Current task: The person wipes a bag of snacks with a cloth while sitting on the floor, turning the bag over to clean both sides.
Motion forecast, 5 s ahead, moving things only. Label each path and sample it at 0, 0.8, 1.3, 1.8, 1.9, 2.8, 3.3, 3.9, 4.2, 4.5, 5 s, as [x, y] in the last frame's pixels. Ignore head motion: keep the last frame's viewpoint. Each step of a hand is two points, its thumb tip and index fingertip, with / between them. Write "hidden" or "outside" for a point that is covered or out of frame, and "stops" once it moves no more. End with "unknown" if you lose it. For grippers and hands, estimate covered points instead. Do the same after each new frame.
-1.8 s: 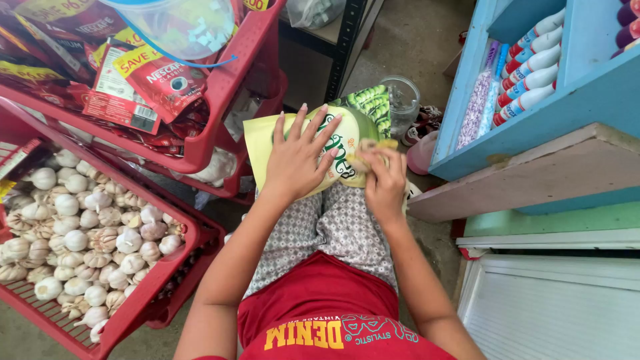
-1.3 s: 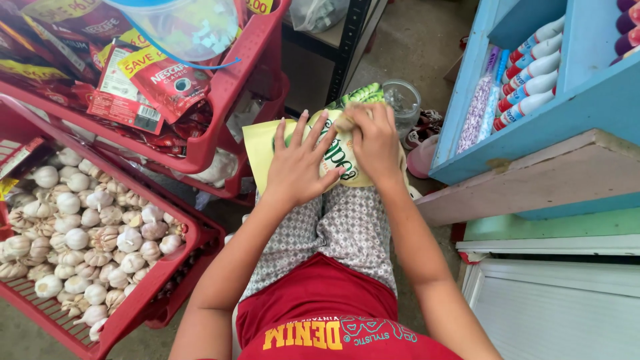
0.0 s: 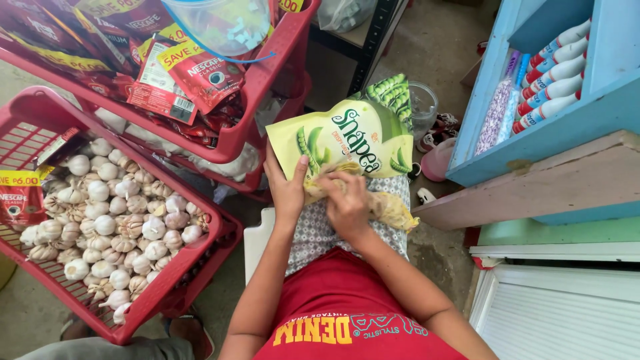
yellow-green Snapea snack bag: [342, 138] [347, 151] [249, 146] [161, 188] [159, 199] [100, 226] stops
pink Snapea snack bag: hidden hidden hidden hidden hidden hidden outside outside outside outside [361, 148]
tan cloth with yellow trim: [370, 200] [415, 196] [372, 174] [385, 159] [383, 163] [313, 135] [325, 133] [338, 131] [330, 123] [347, 173] [395, 140]
left hand: [308, 155]/[268, 135] [299, 168]/[255, 140] [197, 224]/[145, 202] [153, 262]/[138, 247] [153, 270]/[139, 258] [173, 217]/[134, 228] outside outside outside outside [355, 115]/[362, 113]
right hand: [330, 186]/[318, 180] [403, 195]/[417, 192] [370, 172]/[379, 167] [382, 168]/[382, 149] [381, 170]/[380, 149] [320, 161]/[323, 125] [328, 166]/[334, 127] [340, 162]/[345, 126] [336, 152]/[338, 125] [364, 177]/[358, 165] [400, 153]/[407, 143]

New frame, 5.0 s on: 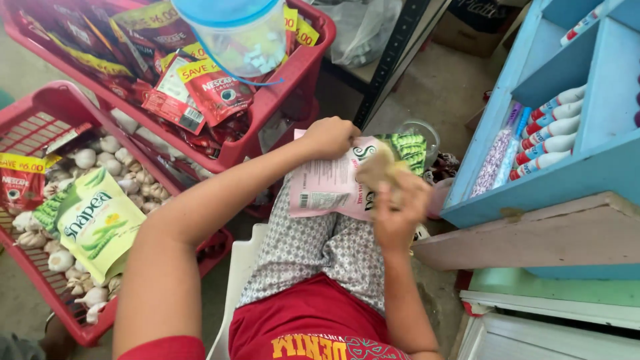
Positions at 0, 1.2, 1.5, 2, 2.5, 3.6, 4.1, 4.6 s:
tan cloth with yellow trim: [382, 170] [378, 213] [375, 206] [367, 196] [376, 213] [358, 198] stops
left hand: [349, 142]/[356, 141] [317, 179]/[306, 159] [315, 176]/[303, 158] [319, 177]/[303, 160] [317, 178]/[322, 164] [329, 206]/[325, 150] stops
right hand: [385, 183]/[393, 175] [342, 191]/[344, 186] [333, 171]/[335, 165] [329, 159]/[330, 155] [378, 207]/[382, 201] [330, 186]/[331, 186] [326, 194]/[327, 193] [327, 193]/[328, 192]

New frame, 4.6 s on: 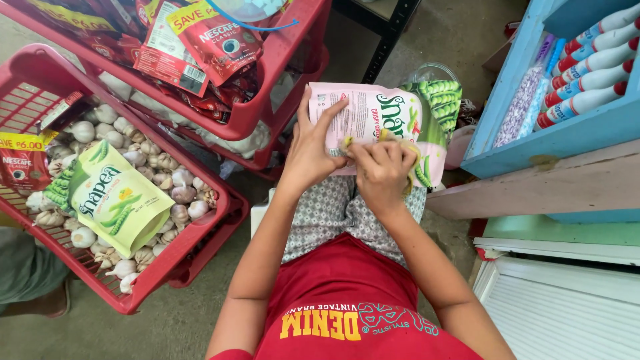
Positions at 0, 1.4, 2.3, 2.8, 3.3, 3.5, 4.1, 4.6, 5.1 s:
pink Snapea snack bag: [381, 130] [382, 133] [381, 128] [385, 135] [388, 138] [393, 135] [404, 130] [399, 140] [395, 144]
tan cloth with yellow trim: [388, 155] [395, 139] [394, 136] [383, 203] [419, 214] [419, 207] [429, 207] stops
left hand: [349, 163]/[345, 101] [353, 163]/[345, 103] [351, 160]/[343, 97] [352, 161]/[320, 96] [335, 141]/[326, 136] [350, 129]/[343, 125] [333, 118]/[329, 115] [322, 122]/[318, 133] [328, 137]/[325, 148]
right hand: [351, 149]/[352, 148] [352, 117]/[352, 116] [354, 113]/[353, 110] [393, 181]/[393, 178] [436, 153]/[439, 150] [441, 146]/[457, 135] [455, 150]/[451, 153] [459, 152]/[452, 150] [452, 148]/[461, 146]

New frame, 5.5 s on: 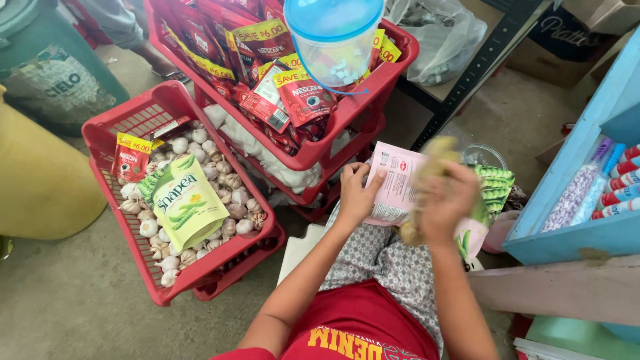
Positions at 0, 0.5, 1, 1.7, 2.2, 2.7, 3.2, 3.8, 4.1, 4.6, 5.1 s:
tan cloth with yellow trim: [430, 175] [415, 177] [401, 197] [417, 184] [412, 196] [402, 185] [410, 187] [410, 197] [411, 195] [411, 212] [412, 206]
left hand: [384, 171]/[374, 176] [382, 159]/[379, 159] [378, 159]/[380, 162] [381, 190]/[369, 202] [376, 200]/[367, 200] [374, 203]/[371, 196] [379, 200]/[380, 194] [363, 176]/[367, 181] [371, 172]/[371, 186] stops
right hand: [436, 168]/[449, 159] [385, 176]/[394, 162] [377, 201]/[378, 196] [384, 181]/[382, 177] [380, 170]/[386, 161] [366, 168]/[361, 166] [381, 165]/[377, 163] [392, 180]/[396, 173] [383, 176]/[389, 167] [375, 194]/[378, 190] [379, 180]/[381, 180]

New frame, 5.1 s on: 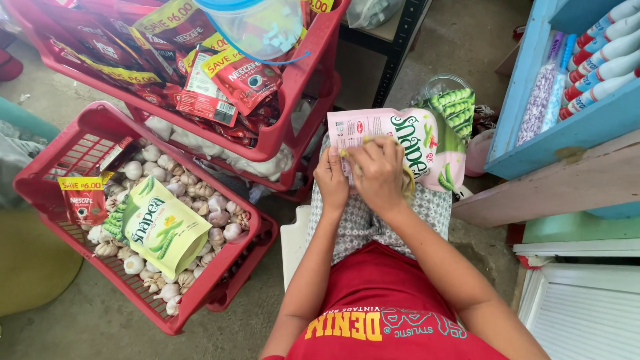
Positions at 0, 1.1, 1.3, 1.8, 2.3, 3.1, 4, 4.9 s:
tan cloth with yellow trim: [388, 168] [390, 166] [393, 185] [391, 183] [392, 178] [398, 169] [406, 175] [408, 171]
left hand: [334, 148]/[344, 160] [330, 149]/[341, 163] [330, 150]/[340, 163] [330, 150]/[341, 157] [329, 151]/[341, 164] [333, 150]/[344, 166] [347, 153]/[350, 173] [343, 153]/[349, 173]
right hand: [348, 151]/[349, 151] [346, 150]/[346, 150] [352, 174]/[349, 171] [350, 171]/[348, 169] [348, 163]/[348, 161] [358, 150]/[359, 148] [366, 162]/[366, 160] [363, 153]/[362, 154]

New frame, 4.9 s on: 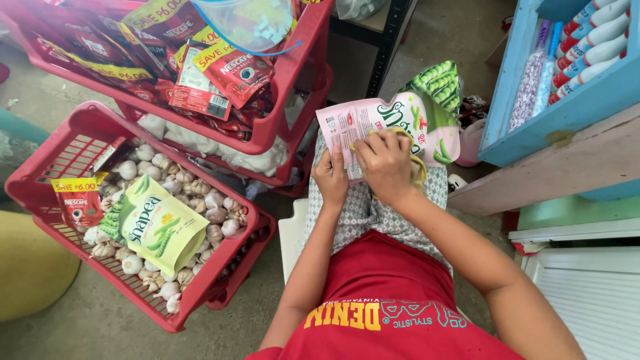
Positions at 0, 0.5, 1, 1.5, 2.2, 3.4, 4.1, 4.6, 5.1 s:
tan cloth with yellow trim: [402, 160] [402, 168] [401, 167] [398, 152] [440, 191] [394, 183] [403, 186] [406, 189] [400, 187]
left hand: [337, 145]/[343, 165] [334, 146]/[340, 168] [336, 145]/[339, 169] [335, 143]/[336, 170] [335, 143]/[330, 154] [331, 159]/[328, 149] [332, 160]/[327, 149] [334, 158]/[326, 147] [330, 160]/[322, 145]
right hand: [356, 145]/[356, 145] [361, 156]/[362, 156] [359, 153]/[360, 152] [352, 130]/[354, 131] [453, 149]/[458, 144] [326, 192]/[331, 146] [333, 164]/[334, 146] [343, 157]/[342, 151] [338, 151]/[326, 143]

